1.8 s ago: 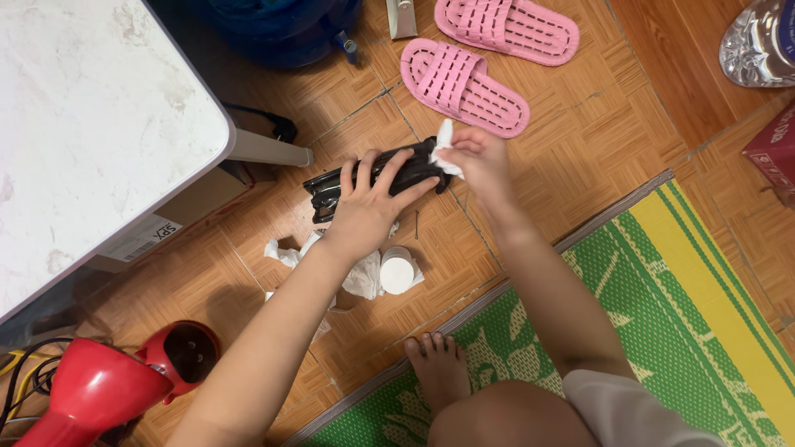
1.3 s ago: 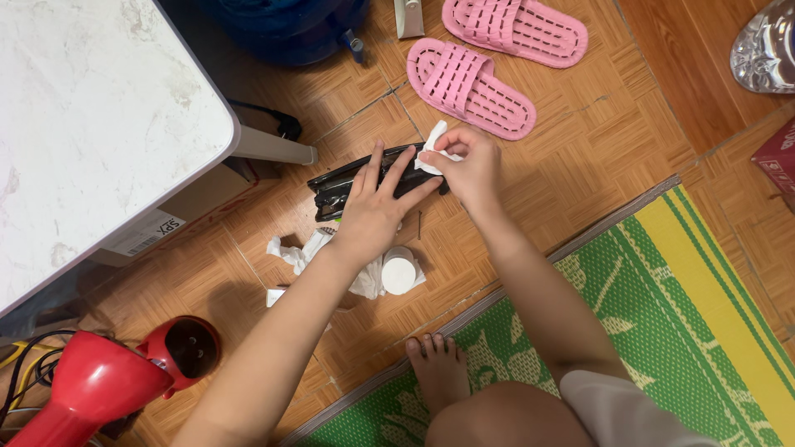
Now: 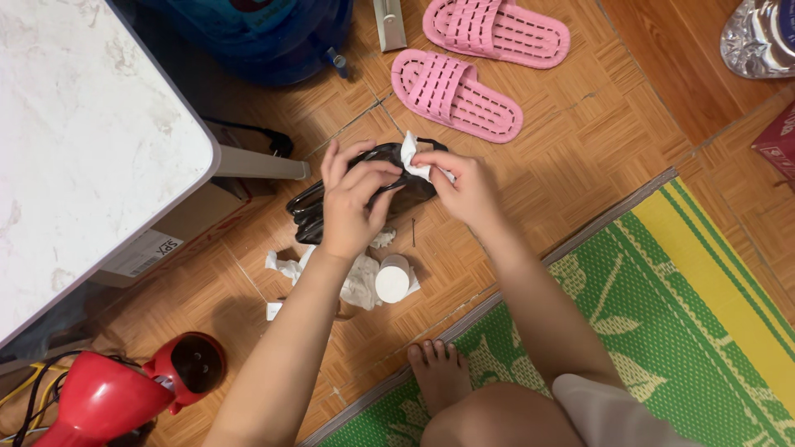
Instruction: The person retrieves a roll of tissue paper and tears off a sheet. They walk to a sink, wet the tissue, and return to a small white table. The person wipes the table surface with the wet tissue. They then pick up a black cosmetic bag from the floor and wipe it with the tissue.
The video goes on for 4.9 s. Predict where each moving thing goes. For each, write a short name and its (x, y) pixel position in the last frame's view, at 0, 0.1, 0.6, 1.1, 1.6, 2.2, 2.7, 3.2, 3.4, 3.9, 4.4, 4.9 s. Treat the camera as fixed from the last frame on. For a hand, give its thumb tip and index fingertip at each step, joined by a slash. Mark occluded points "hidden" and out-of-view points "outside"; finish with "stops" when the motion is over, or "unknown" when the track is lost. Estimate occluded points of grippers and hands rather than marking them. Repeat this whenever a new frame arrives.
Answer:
black cosmetic bag: (366, 184) (366, 183) (365, 177) (353, 182) (382, 193) (372, 202) (383, 213) (383, 223) (385, 223) (383, 217) (382, 202) (384, 202)
white tissue: (415, 158) (417, 160) (392, 156) (431, 184) (435, 175) (391, 185) (343, 159) (407, 213) (429, 233) (435, 233) (428, 151) (364, 143)
left hand: (393, 189)/(393, 183) (390, 194)/(388, 187) (365, 200)/(363, 196) (369, 203)/(369, 203) (420, 242)/(425, 231) (376, 209)/(326, 160) (377, 204)/(332, 169) (360, 181)/(346, 169) (360, 180)/(348, 172) (405, 199)/(371, 203) (384, 202)/(365, 203) (377, 195)/(364, 189)
right hand: (433, 169)/(417, 160) (437, 170)/(421, 162) (425, 169)/(406, 157) (453, 190)/(436, 183) (451, 178)/(438, 166) (385, 187)/(386, 173) (337, 159)/(343, 153) (399, 214)/(405, 201) (421, 237)/(427, 223) (431, 243)/(435, 228) (440, 166)/(440, 156) (384, 151)/(370, 147)

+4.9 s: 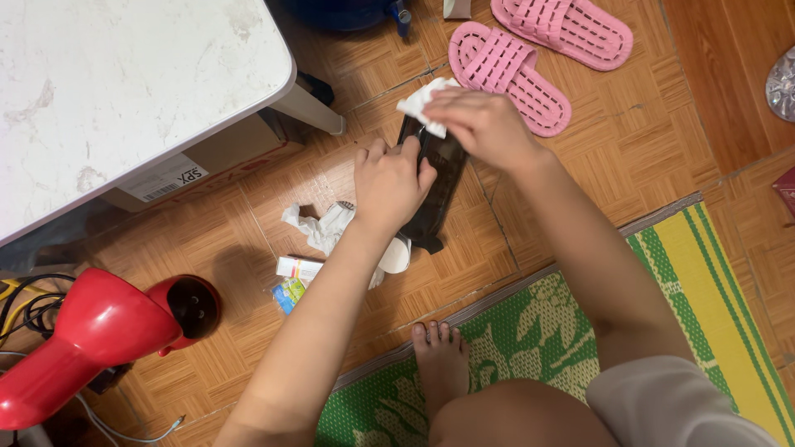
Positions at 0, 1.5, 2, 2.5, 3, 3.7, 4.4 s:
black cosmetic bag: (430, 171) (414, 166) (416, 163) (416, 163) (418, 163) (452, 117) (468, 173)
white tissue: (425, 106) (413, 114) (428, 210) (445, 120) (409, 160) (551, 147) (572, 134)
left hand: (425, 163)/(412, 154) (379, 160)/(380, 165) (375, 159)/(379, 165) (379, 159)/(378, 164) (380, 157)/(383, 164) (445, 147)/(442, 130) (445, 189)/(421, 159)
right hand: (443, 117)/(430, 110) (448, 144)/(407, 118) (454, 227)/(422, 214) (476, 145)/(438, 125) (435, 190)/(399, 165) (562, 173)/(562, 137) (582, 158)/(581, 122)

